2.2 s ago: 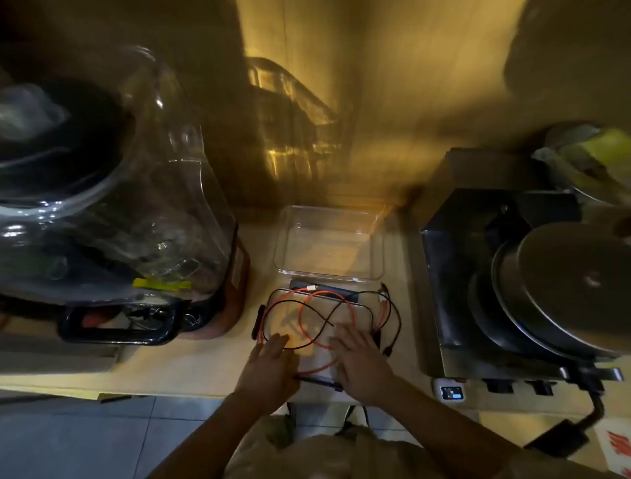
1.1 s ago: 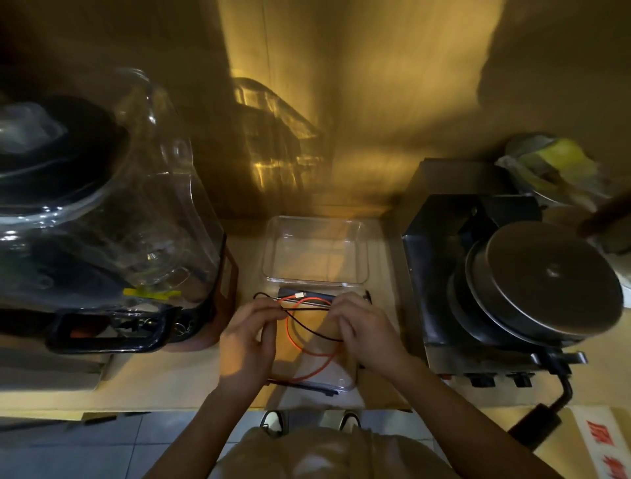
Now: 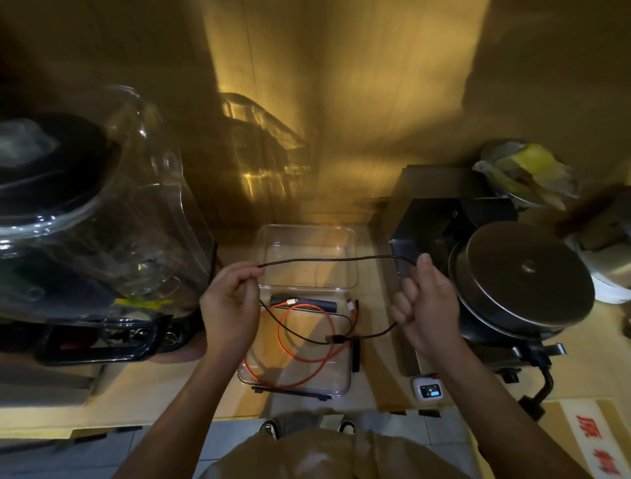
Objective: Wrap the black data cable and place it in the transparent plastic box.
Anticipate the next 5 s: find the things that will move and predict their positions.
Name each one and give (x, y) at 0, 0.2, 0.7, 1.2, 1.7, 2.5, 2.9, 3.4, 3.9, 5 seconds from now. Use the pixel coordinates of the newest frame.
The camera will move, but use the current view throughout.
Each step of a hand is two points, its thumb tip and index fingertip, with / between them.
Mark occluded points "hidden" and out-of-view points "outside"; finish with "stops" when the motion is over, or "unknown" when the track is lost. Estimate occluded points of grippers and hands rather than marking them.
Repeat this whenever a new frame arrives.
black data cable: (333, 291) (331, 292) (329, 291) (334, 299) (334, 296) (332, 315) (327, 313) (343, 318) (338, 305) (304, 297)
left hand: (250, 278)/(260, 271) (271, 287)/(278, 275) (371, 351)/(360, 367) (336, 313)/(339, 346) (257, 267)/(268, 293) (272, 259)/(294, 241) (316, 280)/(330, 269) (346, 321)/(368, 313) (319, 309)/(301, 336) (256, 269)/(270, 280)
right hand: (419, 258)/(416, 283) (426, 254)/(422, 283) (398, 268)/(392, 296) (387, 278)/(385, 253) (398, 297)/(396, 304) (376, 325)/(369, 332) (368, 330)/(361, 334) (363, 327)/(367, 324) (419, 287)/(414, 283) (395, 327)/(393, 322)

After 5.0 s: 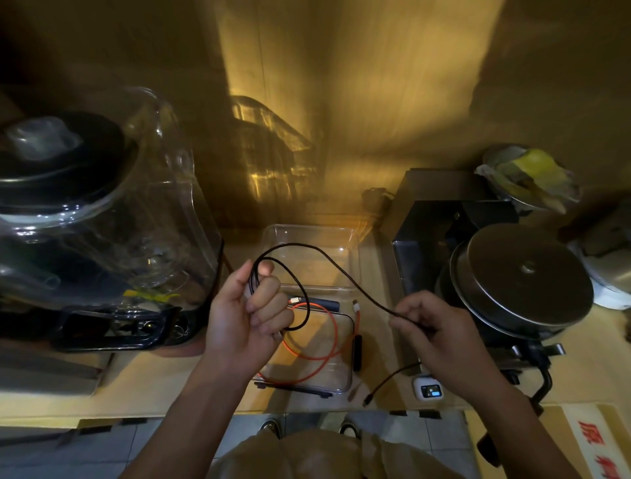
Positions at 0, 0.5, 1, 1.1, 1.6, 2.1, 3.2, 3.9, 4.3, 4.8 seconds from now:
black data cable: (308, 291) (316, 305) (325, 325) (329, 328) (342, 348) (356, 340) (321, 315) (314, 315) (311, 317) (345, 358)
left hand: (262, 263)/(276, 273) (278, 263)/(301, 271) (328, 288)/(354, 301) (337, 294)/(362, 305) (356, 322)/(368, 344) (340, 312)/(371, 320) (298, 288)/(336, 278) (319, 291)/(319, 262) (328, 301)/(324, 268) (362, 350)/(374, 356)
right hand: (395, 320)/(394, 317) (369, 334)/(364, 337) (352, 338)/(346, 340) (350, 340)/(349, 342) (354, 339)/(363, 331) (389, 302)/(385, 300) (366, 337)/(347, 311) (342, 361)/(325, 337) (355, 369)/(339, 356) (366, 350)/(366, 343)

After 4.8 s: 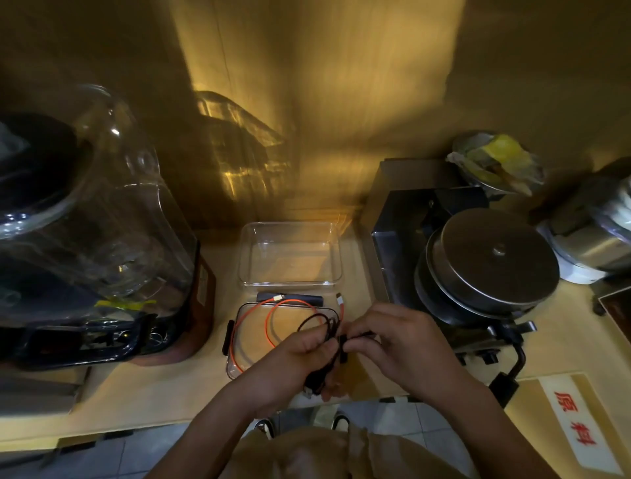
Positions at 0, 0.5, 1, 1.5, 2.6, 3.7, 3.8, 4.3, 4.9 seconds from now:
black data cable: (325, 351) (331, 345) (335, 344) (308, 332) (291, 319) (244, 358) (241, 362) (240, 354) (278, 308)
left hand: (341, 342)/(354, 346) (327, 323)/(353, 344) (331, 319)/(360, 334) (307, 298)/(328, 299) (274, 289)/(288, 299) (239, 316)/(246, 333) (236, 321)/(239, 337) (235, 318)/(239, 323) (267, 282)/(265, 292)
right hand: (345, 341)/(344, 335) (353, 317)/(343, 318) (352, 310)/(326, 314) (339, 332)/(343, 339) (297, 375)/(311, 380) (264, 315)/(249, 294) (264, 315)/(248, 296) (269, 318)/(264, 321) (296, 287)/(288, 297)

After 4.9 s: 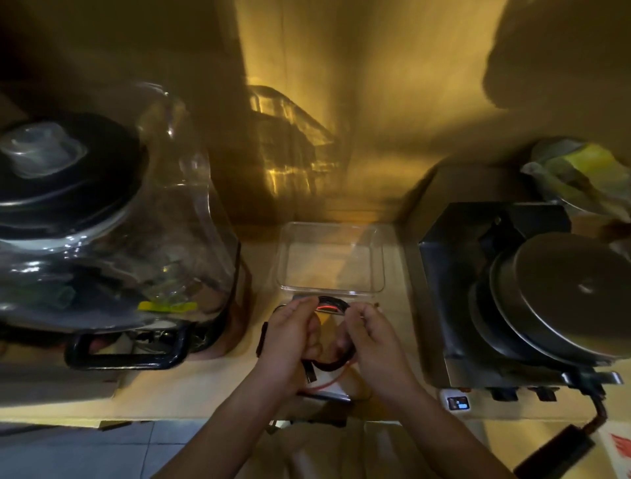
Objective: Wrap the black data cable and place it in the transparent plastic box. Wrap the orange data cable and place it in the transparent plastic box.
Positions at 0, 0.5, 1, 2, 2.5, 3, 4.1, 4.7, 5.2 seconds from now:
black data cable: (327, 331) (342, 313) (339, 293) (321, 253) (306, 256) stops
left hand: (315, 300)/(315, 314) (321, 299)/(339, 313) (328, 302)/(338, 298) (309, 265)/(321, 257) unknown
right hand: (348, 310)/(337, 319) (364, 285)/(348, 301) (362, 271)/(342, 281) (337, 241)/(329, 252) (325, 249)/(321, 253) (316, 249)/(314, 248) (327, 248)/(322, 242) (335, 249)/(331, 244) (345, 259)/(339, 255)

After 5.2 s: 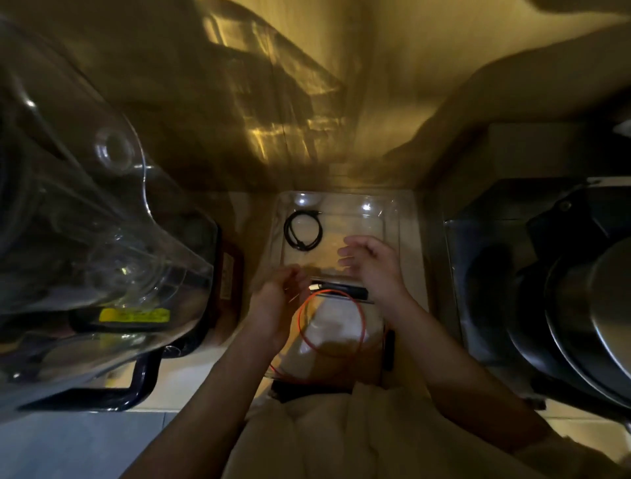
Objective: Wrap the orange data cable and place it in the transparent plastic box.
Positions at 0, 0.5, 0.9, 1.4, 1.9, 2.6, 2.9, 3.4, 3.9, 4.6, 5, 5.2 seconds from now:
orange data cable: (325, 331) (325, 331) (325, 331) (324, 329) (318, 334) (346, 333) (353, 332) (363, 331) (357, 324) (356, 327) (354, 333) (361, 330)
left hand: (300, 271)/(306, 272) (304, 349)/(309, 356) (329, 378)/(327, 385) (329, 377)/(329, 372) (313, 375)/(331, 369) (299, 354)/(319, 351) (292, 338)/(309, 336) (295, 325)/(314, 323) (289, 324)/(308, 322) (308, 316)/(323, 316) (268, 281)/(286, 285) (237, 274)/(258, 275)
right hand: (352, 248)/(344, 243) (357, 336)/(349, 333) (361, 363)/(353, 355) (365, 358)/(356, 349) (373, 343)/(364, 344) (406, 312)/(395, 311) (403, 313)/(386, 294) (402, 309)/(386, 303) (405, 306)/(386, 301) (409, 310)/(388, 337) (409, 334)/(403, 363) (430, 333)/(424, 363)

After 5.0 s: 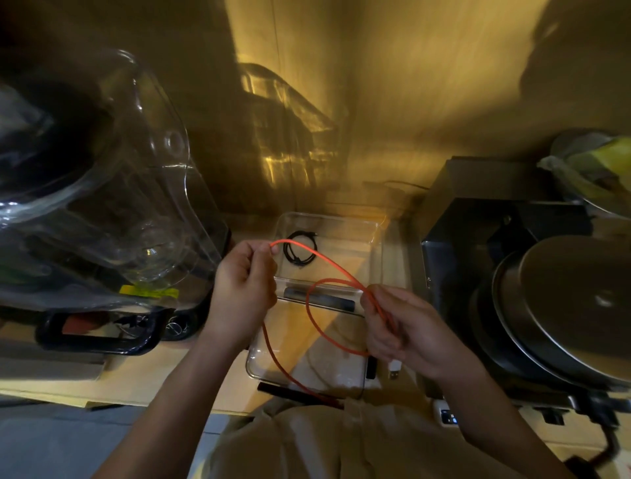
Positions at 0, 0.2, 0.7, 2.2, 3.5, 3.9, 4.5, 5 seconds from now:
orange data cable: (333, 306) (340, 305) (377, 270) (373, 278) (338, 320) (362, 290) (381, 276) (375, 282)
left hand: (267, 246)/(281, 254) (244, 244)/(259, 247) (260, 275)/(275, 282) (273, 328)/(283, 337) (293, 263)/(298, 280) (285, 278)/(288, 287) (309, 323)/(312, 317) (361, 360)/(364, 354)
right hand: (372, 290)/(368, 315) (388, 289)/(384, 314) (444, 246)/(429, 263) (421, 228)/(409, 250) (363, 274)/(361, 308) (398, 255)/(398, 282) (428, 246)/(422, 271) (417, 248)/(410, 271)

